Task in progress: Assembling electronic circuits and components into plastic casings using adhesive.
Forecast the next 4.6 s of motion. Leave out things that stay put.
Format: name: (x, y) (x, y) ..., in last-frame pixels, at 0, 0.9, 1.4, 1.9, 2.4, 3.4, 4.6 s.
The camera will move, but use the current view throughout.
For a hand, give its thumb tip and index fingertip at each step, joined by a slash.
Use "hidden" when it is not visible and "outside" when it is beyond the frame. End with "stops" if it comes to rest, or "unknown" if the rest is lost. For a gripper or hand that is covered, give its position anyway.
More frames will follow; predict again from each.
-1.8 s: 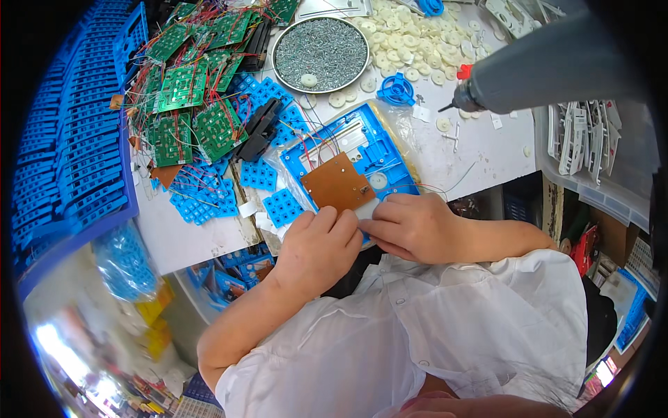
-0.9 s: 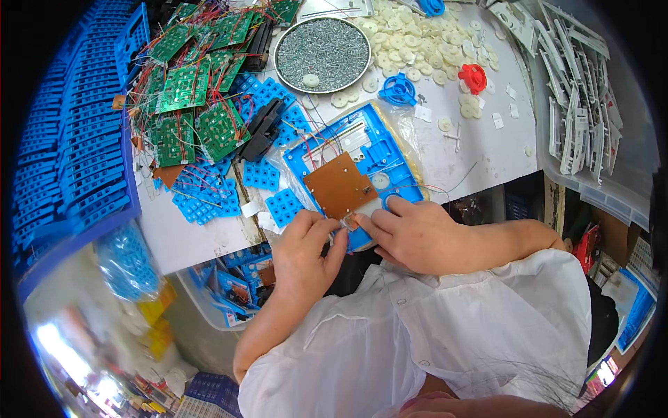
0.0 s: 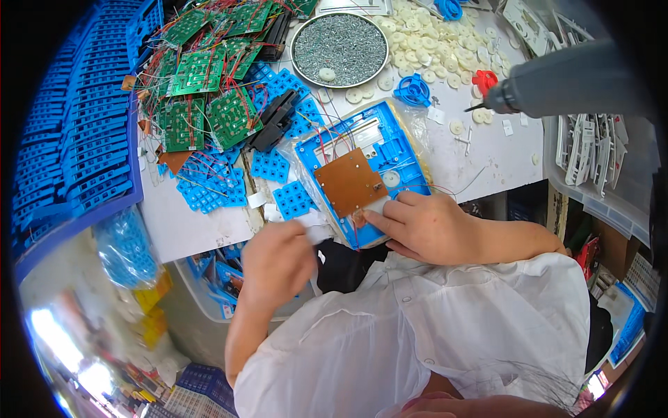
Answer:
left hand: (311, 243)/(312, 241) (327, 218)/(333, 230) (319, 228)/(322, 238) (390, 229)/(392, 218) (394, 224)/(395, 216) (397, 231)/(415, 215) (369, 222)/(380, 207)
right hand: (396, 241)/(373, 216) (391, 234)/(357, 214) (399, 242)/(359, 214) (415, 227)/(398, 193) (419, 217)/(407, 203) (424, 217)/(422, 212) (415, 168)/(419, 154)

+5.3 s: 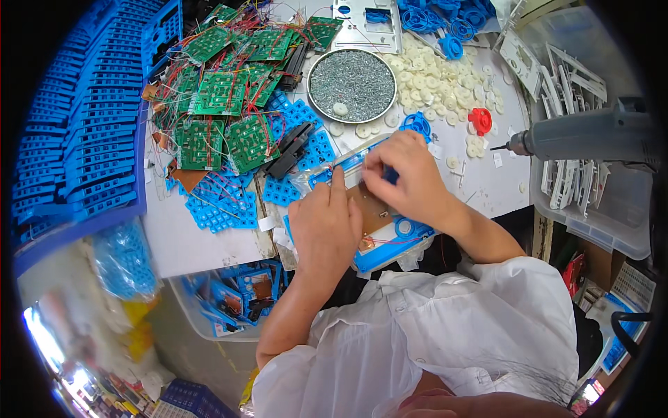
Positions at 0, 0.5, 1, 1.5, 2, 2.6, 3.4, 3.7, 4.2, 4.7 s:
left hand: (348, 203)/(340, 170) (345, 228)/(361, 201) (344, 222)/(349, 204) (340, 168)/(335, 164) (360, 189)/(361, 189) (364, 193)/(365, 185) (362, 188)/(364, 181) (368, 190)/(370, 182) (365, 184)/(366, 180) (367, 182)/(365, 178)
right hand: (369, 181)/(374, 176) (380, 220)/(372, 213) (376, 175)/(379, 170) (396, 195)/(394, 190) (393, 188)/(388, 182) (379, 192)/(386, 185) (383, 191)/(387, 182) (396, 212)/(391, 193) (400, 211)/(389, 193) (395, 217)/(384, 199)

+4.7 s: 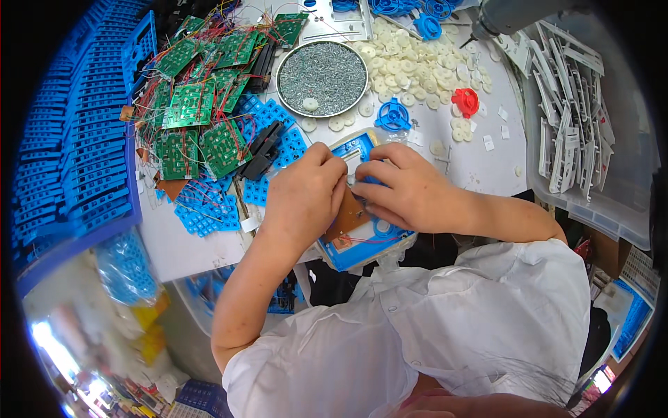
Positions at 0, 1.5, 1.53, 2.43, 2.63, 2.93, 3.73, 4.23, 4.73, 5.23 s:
long black plastic component: (262, 150) (262, 150) (262, 150) (262, 150) (262, 150) (262, 150) (262, 150) (262, 150) (259, 153) (292, 138)
left hand: (342, 177)/(340, 173) (339, 169)/(333, 163) (338, 170)/(332, 165) (332, 178)/(327, 169) (336, 218)/(331, 201) (301, 172)/(293, 172) (329, 190)/(330, 184) (326, 189)/(325, 186) (327, 196)/(327, 195) (321, 206)/(317, 202)
right hand: (375, 211)/(362, 193) (377, 206)/(362, 193) (375, 205)/(359, 193) (378, 209)/(354, 186) (381, 213)/(359, 186) (379, 199)/(352, 180) (361, 177)/(326, 162) (370, 159)/(333, 150) (306, 142)/(281, 122) (318, 114)/(316, 108)

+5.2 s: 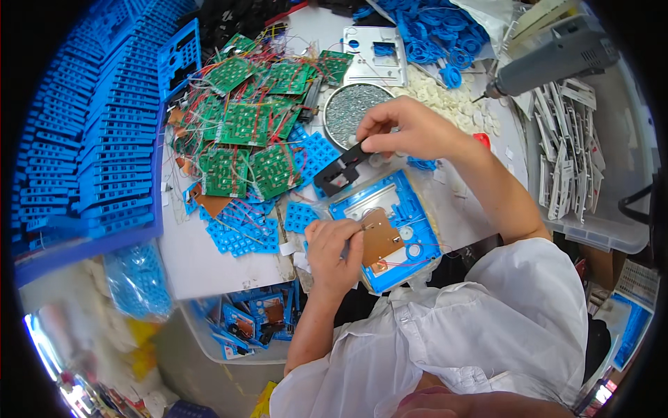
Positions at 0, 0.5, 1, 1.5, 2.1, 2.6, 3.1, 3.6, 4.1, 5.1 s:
long black plastic component: (343, 169) (401, 226) (402, 224) (389, 233) (386, 235) (384, 234) (384, 237) (388, 238) (386, 240) (392, 238)
left hand: (360, 233)/(358, 229) (338, 228)/(340, 223) (353, 228)/(354, 222) (356, 231)/(359, 225) (364, 238)/(365, 234) (364, 238)/(365, 234) (367, 239)/(364, 239) (377, 267)/(370, 247) (370, 245)/(368, 243) (375, 127)/(371, 127)
right hand: (367, 150)/(363, 145) (370, 211)/(360, 193) (422, 239)/(414, 210) (409, 240)/(393, 215) (412, 244)/(390, 222) (414, 248)/(387, 227) (415, 251)/(384, 233) (415, 256)/(388, 237) (416, 252)/(389, 240) (567, 166)/(600, 142)

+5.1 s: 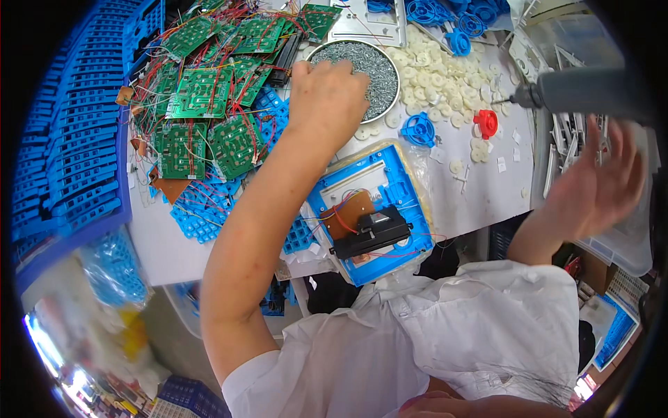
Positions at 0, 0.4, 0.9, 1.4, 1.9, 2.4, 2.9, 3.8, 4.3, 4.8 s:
blue plastic casing with brown circuit board: (369, 214) (369, 214) (369, 214) (369, 214) (360, 211) (358, 213) (354, 210) (368, 221) stops
long black plastic component: (372, 233) (372, 233) (372, 233) (372, 233) (359, 243) (356, 245) (352, 254) (356, 191) (348, 186) (358, 180)
gray electric screwdriver: (590, 92) (527, 32) (583, 245) (551, 295) (505, 274) (490, 284) (477, 283) hidden hidden hidden
left hand: (360, 93)/(355, 93) (351, 80)/(337, 87) (367, 211)/(373, 208) (374, 246)/(372, 243) (361, 252)/(349, 232) (369, 253)/(353, 234) (366, 252)/(353, 230) (343, 236)/(335, 208) (346, 230)/(337, 195) (339, 146)/(338, 132)
right hand: (595, 174)/(633, 156) (475, 26)/outside (501, 278)/(523, 190) (443, 341)/(463, 301) (392, 289)/(406, 261) (370, 294)/(393, 273) (355, 284)/(364, 266) (391, 196)/(367, 170) (391, 190)/(365, 169) (434, 265)/(422, 203)

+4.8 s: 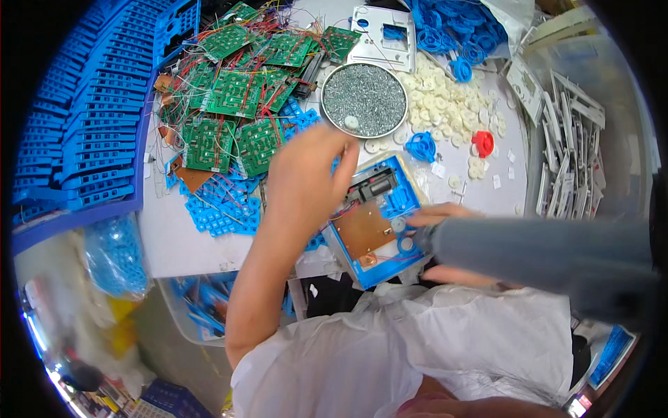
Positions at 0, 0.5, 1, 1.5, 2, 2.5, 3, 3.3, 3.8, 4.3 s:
blue plastic casing with brown circuit board: (372, 222) (387, 216) (387, 216) (387, 216) (385, 216) (382, 223) (390, 227) (326, 268) (204, 327) (201, 309)
long black plastic component: (368, 188) (368, 188) (368, 188) (368, 188) (380, 180) (376, 185) (371, 191) (272, 249) hidden hidden
gray electric screwdriver: (543, 256) (538, 66) (546, 140) (550, 217) (513, 151) (469, 150) (550, 58) (571, 107) stops
left hand: (353, 156)/(352, 143) (363, 90)/(354, 92) (388, 179)/(385, 173) (386, 215)/(390, 204) (375, 201)/(373, 186) (376, 200)/(373, 184) (366, 210)/(351, 173) (292, 263)/(259, 226) (205, 335)/(206, 333) (203, 302)/(177, 309)
right hand: (433, 269)/(423, 211) (556, 62)/outside (472, 153)/(454, 75) (477, 249)/(476, 181) (422, 167)/(418, 114) (378, 175)/(395, 151) (511, 63)/(522, 20) (543, 207)/(609, 192) (493, 120)/(498, 75) (445, 37)/(448, 15)

